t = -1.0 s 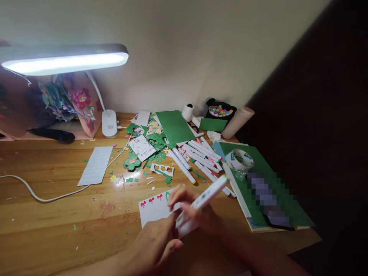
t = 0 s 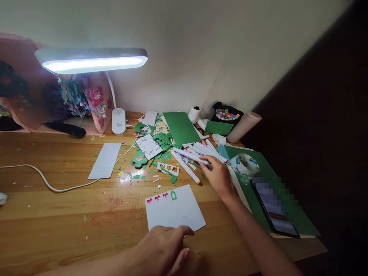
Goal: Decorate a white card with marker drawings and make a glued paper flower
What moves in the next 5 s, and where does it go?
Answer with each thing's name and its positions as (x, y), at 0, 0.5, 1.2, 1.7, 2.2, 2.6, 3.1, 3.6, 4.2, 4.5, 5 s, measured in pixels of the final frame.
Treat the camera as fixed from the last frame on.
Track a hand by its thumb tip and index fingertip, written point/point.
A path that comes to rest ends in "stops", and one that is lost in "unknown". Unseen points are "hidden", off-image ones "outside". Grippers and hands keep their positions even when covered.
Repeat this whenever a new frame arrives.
white marker with light green end: (191, 156) (204, 188) (217, 225) (233, 216) (252, 205) (202, 188) (201, 186) stops
white cap of light green marker: hidden (189, 203) (191, 245) (189, 265) outside (183, 242) (182, 239) stops
left hand: (189, 250)/(194, 237) (180, 226)/(184, 218) (193, 253)/(187, 255) outside outside (184, 249)/(181, 231) (186, 249)/(179, 234) (186, 246)/(179, 233) stops
right hand: (201, 163)/(199, 160) (219, 160)/(222, 174) (198, 249)/(197, 245) outside (202, 195)/(204, 194) (180, 188)/(185, 191) (180, 186)/(186, 193) stops

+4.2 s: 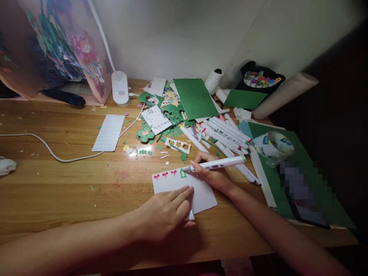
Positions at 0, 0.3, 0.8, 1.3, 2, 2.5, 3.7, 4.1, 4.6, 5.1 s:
white marker with light green end: (216, 164) (215, 164) (216, 165) (216, 164) (216, 164) (215, 165) (217, 165) (218, 164) (220, 164) (228, 167)
white cap of light green marker: (191, 215) (191, 215) (191, 216) (191, 215) (191, 215) (191, 215) (191, 216) (191, 216) (192, 217) (184, 199)
left hand: (194, 223)/(188, 209) (195, 223)/(188, 209) (196, 223)/(188, 209) (196, 223)/(186, 210) (195, 223)/(186, 211) (195, 223)/(187, 211) (195, 222)/(186, 210) (195, 222)/(186, 211) (195, 223)/(185, 210) (189, 205)/(182, 203)
right hand: (190, 164)/(197, 170) (191, 163)/(198, 170) (191, 163)/(199, 171) (192, 163)/(199, 171) (191, 165)/(199, 172) (190, 167)/(198, 173) (191, 163)/(199, 171) (192, 164)/(199, 172) (194, 161)/(199, 166) (204, 163)/(201, 166)

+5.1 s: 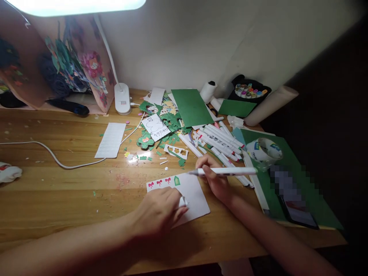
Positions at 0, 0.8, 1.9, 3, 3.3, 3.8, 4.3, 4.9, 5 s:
white marker with light green end: (223, 172) (218, 235) (206, 156) stops
white cap of light green marker: (183, 202) (189, 220) hidden hidden hidden hidden hidden hidden hidden
left hand: (187, 208)/(181, 206) (189, 222)/(183, 221) (184, 213)/(188, 213) (179, 218)/(182, 228) (177, 213)/(181, 223) (175, 209)/(179, 219) (175, 207)/(177, 218) (176, 207)/(178, 217) (176, 207)/(180, 215)
right hand: (201, 168)/(198, 171) (180, 221)/(176, 212) (220, 159)/(216, 154) (221, 149)/(220, 142) (223, 149)/(222, 146) (218, 150)/(218, 146) (227, 145)/(221, 139) (217, 121)/(219, 120) (221, 112)/(222, 113)

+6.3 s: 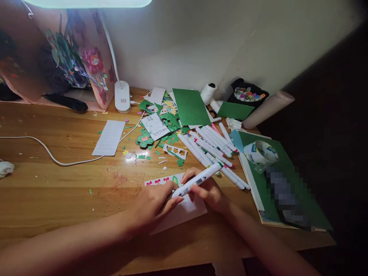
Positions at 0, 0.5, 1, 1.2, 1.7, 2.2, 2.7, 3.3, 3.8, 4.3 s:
white marker with dark green end: (197, 180) (211, 257) (218, 208) (221, 193) (207, 173) stops
left hand: (181, 198)/(177, 200) (199, 244)/(185, 258) outside/(171, 272) (196, 240)/(189, 228) (186, 218)/(183, 207) (184, 219)/(182, 207) (182, 218)/(182, 207) (183, 219)/(182, 207) stops
right hand: (192, 191)/(185, 187) (204, 258)/(228, 269) unknown

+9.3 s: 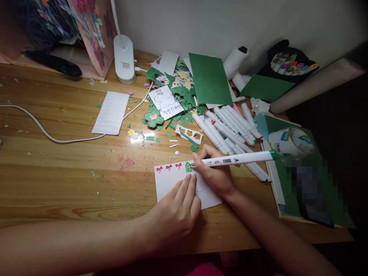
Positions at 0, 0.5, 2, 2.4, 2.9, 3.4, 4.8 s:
white marker with dark green end: (236, 159) (228, 159) (231, 158) (229, 158) (243, 153) (256, 193) (258, 127)
left hand: (196, 206)/(194, 196) (196, 207)/(194, 194) (196, 207)/(195, 193) (196, 207)/(195, 193) (207, 208)/(197, 196) (195, 192)/(202, 177) (200, 202)/(208, 192)
right hand: (193, 154)/(204, 165) (191, 156)/(202, 166) (194, 157)/(205, 167) (192, 160)/(203, 168) (210, 149)/(213, 162) (215, 183)/(212, 191) (259, 125)/(257, 118)

